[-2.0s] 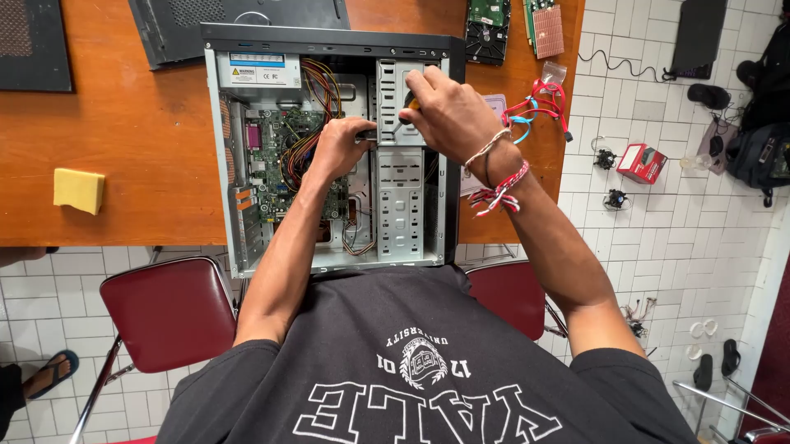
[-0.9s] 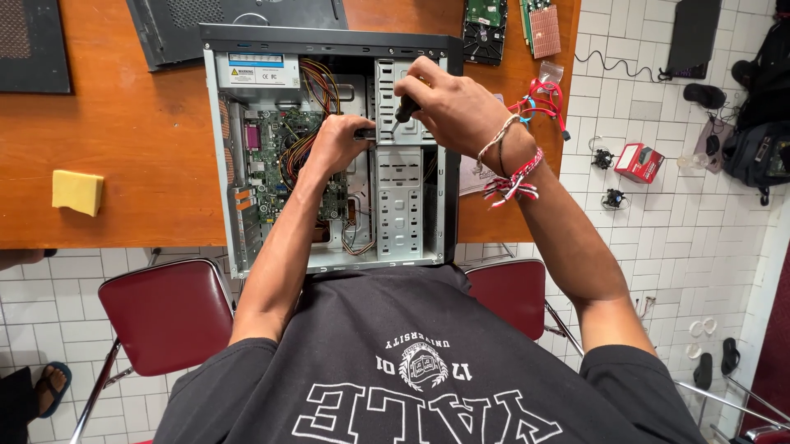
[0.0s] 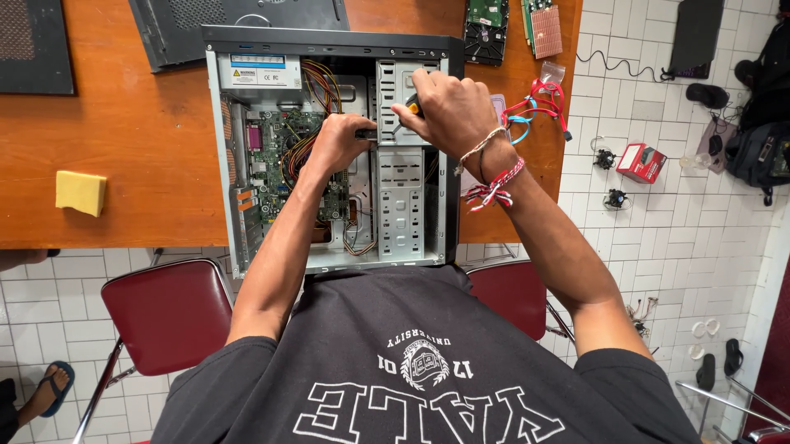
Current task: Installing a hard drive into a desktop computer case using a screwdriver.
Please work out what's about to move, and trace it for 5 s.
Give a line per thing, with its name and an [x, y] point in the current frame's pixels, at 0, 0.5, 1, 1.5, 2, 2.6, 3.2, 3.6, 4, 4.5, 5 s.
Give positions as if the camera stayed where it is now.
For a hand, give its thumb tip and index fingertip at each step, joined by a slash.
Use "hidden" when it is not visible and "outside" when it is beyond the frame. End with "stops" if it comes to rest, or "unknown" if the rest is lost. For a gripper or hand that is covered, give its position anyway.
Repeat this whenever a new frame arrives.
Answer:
black and yellow screwdriver: [411, 107] [410, 116] [406, 115] [408, 115] [410, 124] [408, 121] [412, 116] [413, 118] [406, 123] [412, 116] [421, 117]
right hand: [392, 110]/[429, 94] [395, 126]/[419, 94] [414, 122]/[411, 100] [402, 121]/[420, 100] [393, 103]/[437, 103] [414, 124]/[414, 107] [403, 125]/[424, 100] [395, 108]/[435, 112] [421, 127]/[415, 104] [402, 125]/[422, 96] [409, 111]/[449, 107]

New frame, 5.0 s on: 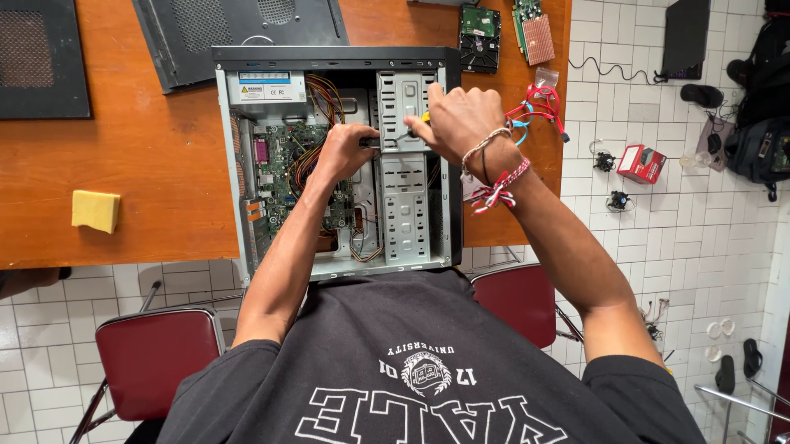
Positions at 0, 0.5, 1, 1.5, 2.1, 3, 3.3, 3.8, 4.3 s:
left hand: [374, 151]/[382, 135] [376, 149]/[382, 135] [378, 152]/[381, 135] [371, 152]/[366, 120] [372, 153]/[367, 120] [372, 152]/[367, 122] [373, 152]/[367, 123] [374, 152]/[363, 129] [372, 151]/[363, 130]
right hand: [409, 115]/[447, 111] [432, 135]/[421, 110] [407, 127]/[431, 96] [394, 127]/[428, 96] [429, 139]/[414, 114] [396, 126]/[434, 117] [397, 131]/[428, 106] [425, 133]/[412, 109] [406, 130]/[421, 105]

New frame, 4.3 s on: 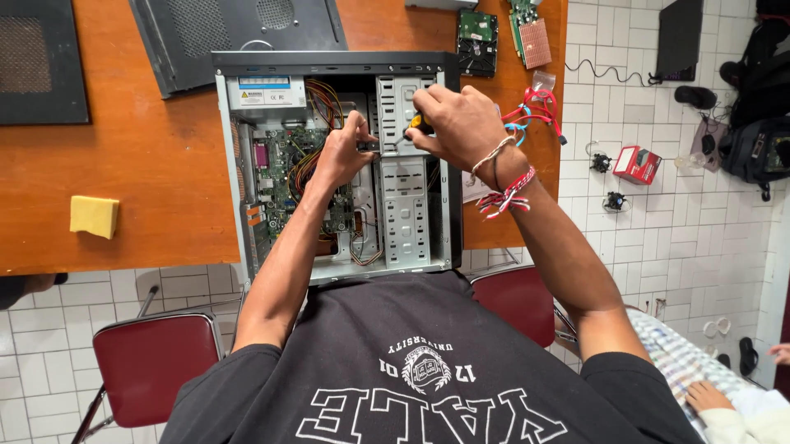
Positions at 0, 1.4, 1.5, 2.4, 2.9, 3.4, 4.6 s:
right hand: [408, 134]/[422, 110] [396, 127]/[414, 112] [400, 131]/[410, 107] [408, 134]/[415, 112] [399, 126]/[421, 110] [425, 137]/[410, 111] [393, 124]/[418, 117]

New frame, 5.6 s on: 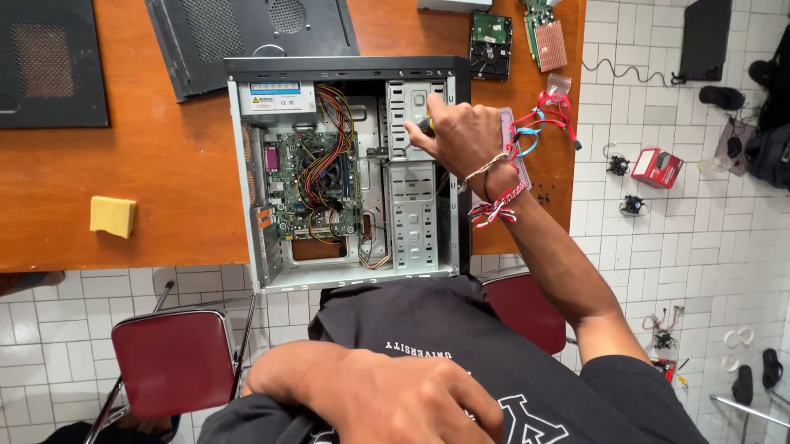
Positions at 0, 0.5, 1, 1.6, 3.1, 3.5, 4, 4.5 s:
black and yellow screwdriver: [425, 127] [426, 126] [427, 126] [422, 128] [421, 133] [467, 127] [544, 199] [484, 216]
left hand: outside/[415, 438] outside/[433, 427] [396, 195]/[375, 180] [381, 163]/[384, 144] stops
right hand: [404, 126]/[443, 121] [406, 126]/[441, 120] [406, 123]/[441, 122] [409, 140]/[424, 108] [410, 142]/[421, 122] [466, 133]/[471, 113] [552, 209]/[559, 208] [485, 226]/[494, 222]

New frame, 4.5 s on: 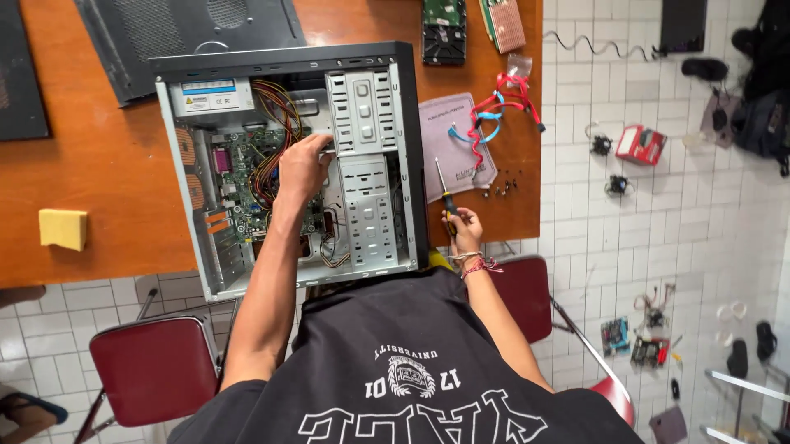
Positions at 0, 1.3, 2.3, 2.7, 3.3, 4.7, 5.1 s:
hard drive with green circuit board: [443, 31] [443, 31] [451, 98] [444, 135] [317, 192] [272, 217] [255, 213]
left hand: [332, 157]/[334, 141] [334, 159]/[338, 145] [332, 160]/[336, 146] [333, 165]/[331, 138] [334, 227]/[311, 156] [259, 214]/[240, 186] [236, 199]/[233, 188]
right hand: [449, 215]/[459, 211] [438, 83]/[467, 65] [451, 118]/[455, 111] [449, 168]/[447, 137] [321, 241]/[334, 196] [295, 226]/[310, 216] [275, 247]/[278, 252]

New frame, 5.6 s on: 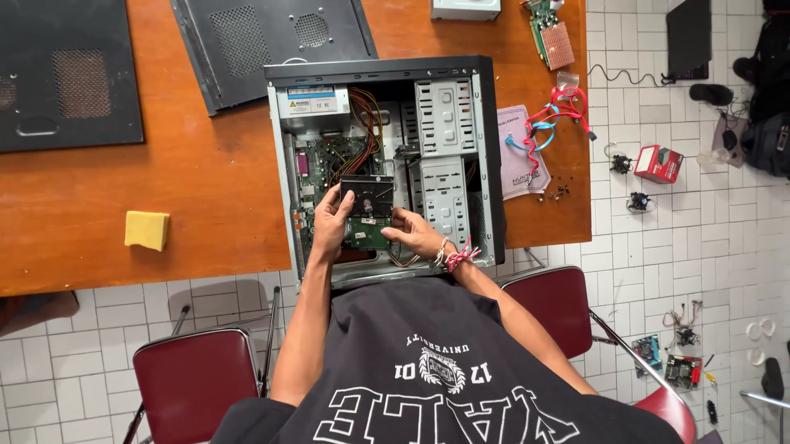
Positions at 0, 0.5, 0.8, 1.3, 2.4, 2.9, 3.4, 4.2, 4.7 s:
hard drive with green circuit board: [367, 212] [390, 191] [389, 206] [390, 208] [368, 189] [396, 198] [419, 188] [373, 138] [387, 128]
left hand: [349, 193]/[349, 180] [378, 237]/[368, 194] [376, 232]/[374, 199] [379, 228]/[381, 206] [350, 211]/[347, 204] [357, 193]/[366, 203] [388, 212]/[384, 167] [352, 157]/[362, 136] [371, 150]/[376, 131]
right hand: [378, 226]/[386, 223] [390, 219]/[392, 204] [384, 221]/[382, 200] [387, 220]/[382, 202] [386, 229]/[392, 198] [411, 199]/[411, 183] [438, 189]/[440, 178] [471, 170]/[480, 151] [492, 158]/[498, 148]

